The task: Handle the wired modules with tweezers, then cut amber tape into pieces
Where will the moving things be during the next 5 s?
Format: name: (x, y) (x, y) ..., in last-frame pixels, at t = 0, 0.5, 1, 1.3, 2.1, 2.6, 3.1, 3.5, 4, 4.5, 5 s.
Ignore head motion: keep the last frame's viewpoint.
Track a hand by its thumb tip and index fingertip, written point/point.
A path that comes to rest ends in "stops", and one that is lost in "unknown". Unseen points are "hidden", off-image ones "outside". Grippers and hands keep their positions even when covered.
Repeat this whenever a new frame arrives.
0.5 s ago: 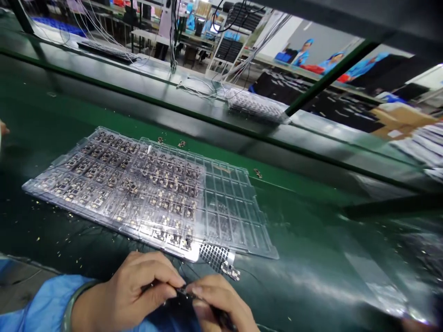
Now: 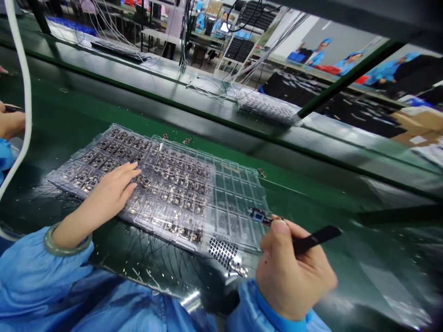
black tweezers: (313, 240) (304, 211) hidden hidden hidden hidden (178, 213) (209, 264) (210, 280) (224, 296) (227, 297)
small wired circuit module: (262, 216) (264, 179) hidden hidden hidden hidden hidden hidden hidden hidden hidden
small wired circuit module: hidden hidden (115, 185) (117, 185) (121, 196) (119, 195) (116, 196) (181, 247) (187, 272) (198, 288) (198, 286)
left hand: (136, 184)/(141, 173) (136, 175)/(140, 172) (118, 188)/(120, 188) (119, 188)/(122, 187) (121, 201)/(125, 196) (119, 200)/(121, 196) (118, 203)/(119, 196) (174, 250)/(188, 232) (189, 271)/(195, 259) (196, 271)/(199, 275) (195, 266)/(199, 267)
right hand: (274, 220)/(269, 220) (260, 187)/(261, 180) (139, 199)/(135, 192) (146, 194)/(139, 185) (154, 150)/(155, 145) (161, 185)/(165, 173) (166, 215)/(164, 208) (184, 252)/(183, 242) (196, 280)/(186, 273) (202, 289)/(194, 292) (205, 290)/(197, 291)

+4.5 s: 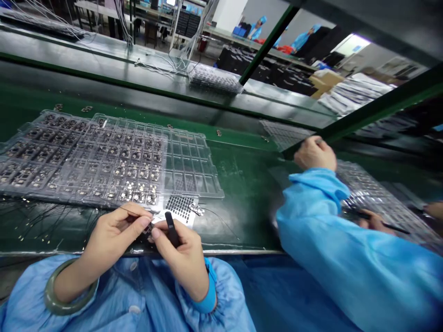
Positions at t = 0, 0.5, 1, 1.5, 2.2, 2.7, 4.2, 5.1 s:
black tweezers: (172, 230) (174, 229) (174, 225) (175, 226) (175, 198) (172, 195) (167, 215) (179, 221)
small wired circuit module: (150, 231) (150, 230) (151, 226) (153, 224) (152, 196) (150, 195) (150, 220) (157, 226)
left hand: (146, 219)/(149, 221) (145, 215)/(150, 216) (144, 216)/(150, 214) (145, 217)/(147, 214) (145, 189)/(146, 189) (144, 189)/(145, 188) unknown
right hand: (153, 230)/(148, 235) (155, 230)/(151, 234) (158, 226)/(153, 230) (159, 226)/(154, 228) (158, 196)/(154, 204) (154, 193)/(153, 199) (152, 222)/(157, 224) (160, 223)/(164, 230)

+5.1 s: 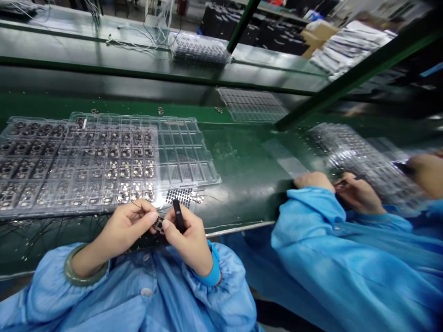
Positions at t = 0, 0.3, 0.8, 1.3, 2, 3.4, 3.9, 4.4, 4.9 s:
black tweezers: (179, 217) (224, 211) (214, 208) (213, 203) (210, 203) (228, 217) (207, 216) (204, 214) (231, 231)
small wired circuit module: (159, 225) (169, 241) (181, 246) (180, 249) (180, 250) (180, 218) (169, 215) (168, 214) (170, 217)
left hand: (160, 214)/(155, 220) (159, 224)/(159, 233) (177, 238)/(178, 242) (176, 237)/(176, 243) (176, 237)/(177, 243) (169, 213)/(172, 215) (161, 207)/(165, 211) (161, 206)/(163, 209) (161, 213)/(160, 216)
right hand: (161, 222)/(166, 228) (218, 202)/(203, 209) (198, 203)/(200, 204) (197, 200)/(198, 202) (194, 201)/(196, 203) (222, 212)/(218, 207) (187, 208)/(191, 206) (180, 206)/(184, 205) (206, 214)/(200, 214)

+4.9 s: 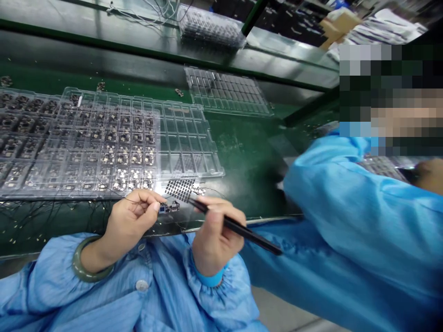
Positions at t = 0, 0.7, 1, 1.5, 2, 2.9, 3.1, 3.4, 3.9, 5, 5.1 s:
black tweezers: (235, 226) (196, 218) (183, 231) (136, 196) (62, 131) (227, 188) (215, 191) (207, 197) (210, 207) (194, 213) (194, 213)
small wired circuit module: (169, 207) (168, 216) (157, 223) (111, 203) hidden hidden hidden hidden hidden hidden hidden
small wired circuit module: (199, 190) (199, 190) (199, 190) (199, 190) (199, 190) (199, 190) (199, 190) (196, 190) (178, 202) (169, 200) (168, 200)
left hand: (159, 203)/(159, 206) (160, 209)/(163, 211) (148, 212)/(151, 222) (95, 209)/(106, 196) (86, 182)/(87, 175) (82, 184)/(70, 176) (91, 189)/(81, 179) (114, 196)/(114, 191) (166, 209)/(170, 203) (157, 199)/(156, 203) (157, 200)/(157, 204)
right hand: (209, 207)/(202, 206) (177, 209)/(174, 219) (161, 223)/(157, 221) (116, 189)/(109, 197) (73, 120)/(69, 126) (210, 185)/(212, 182) (201, 191)/(204, 184) (202, 195)/(198, 192) (183, 198)/(176, 198) (168, 202)/(170, 203) (168, 203)/(170, 204)

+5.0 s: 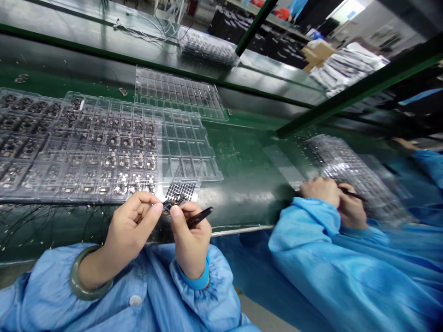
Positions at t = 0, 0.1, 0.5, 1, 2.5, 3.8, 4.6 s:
black tweezers: (197, 219) (196, 219) (197, 234) (201, 230) (206, 197) (205, 193) (205, 213)
small wired circuit module: (172, 205) (171, 205) (176, 211) (178, 209) (178, 243) (178, 245) (175, 238)
left hand: (159, 204)/(158, 208) (159, 204)/(159, 209) (163, 208)/(159, 216) (162, 208)/(161, 212) (168, 233)/(168, 243) (166, 236)/(167, 244) (168, 229)/(165, 236)
right hand: (171, 207)/(172, 208) (171, 208)/(172, 209) (171, 218)/(173, 219) (175, 214)/(176, 215) (191, 193)/(194, 195) (188, 192)/(193, 193) (188, 209)/(193, 209)

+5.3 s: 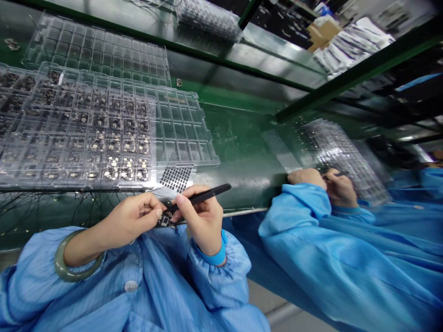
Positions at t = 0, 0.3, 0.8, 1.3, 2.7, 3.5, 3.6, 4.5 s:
black tweezers: (199, 197) (202, 204) (203, 201) (206, 208) (207, 227) (190, 219) (189, 223) (183, 277)
small wired circuit module: (167, 219) (166, 219) (167, 221) (164, 212) (163, 209) (163, 210) (162, 212) (166, 225)
left hand: (163, 209)/(159, 217) (164, 209)/(158, 216) (162, 209)/(157, 215) (157, 201)/(155, 206) (155, 203)/(154, 209) (155, 204)/(153, 210) (155, 204)/(151, 211) (155, 228)/(160, 229)
right hand: (176, 195)/(181, 196) (174, 201)/(178, 201) (182, 196)/(186, 198) (186, 195)/(191, 197) (174, 208)/(183, 206) (168, 206)/(166, 213) (167, 209)/(165, 215) (164, 234)/(162, 232)

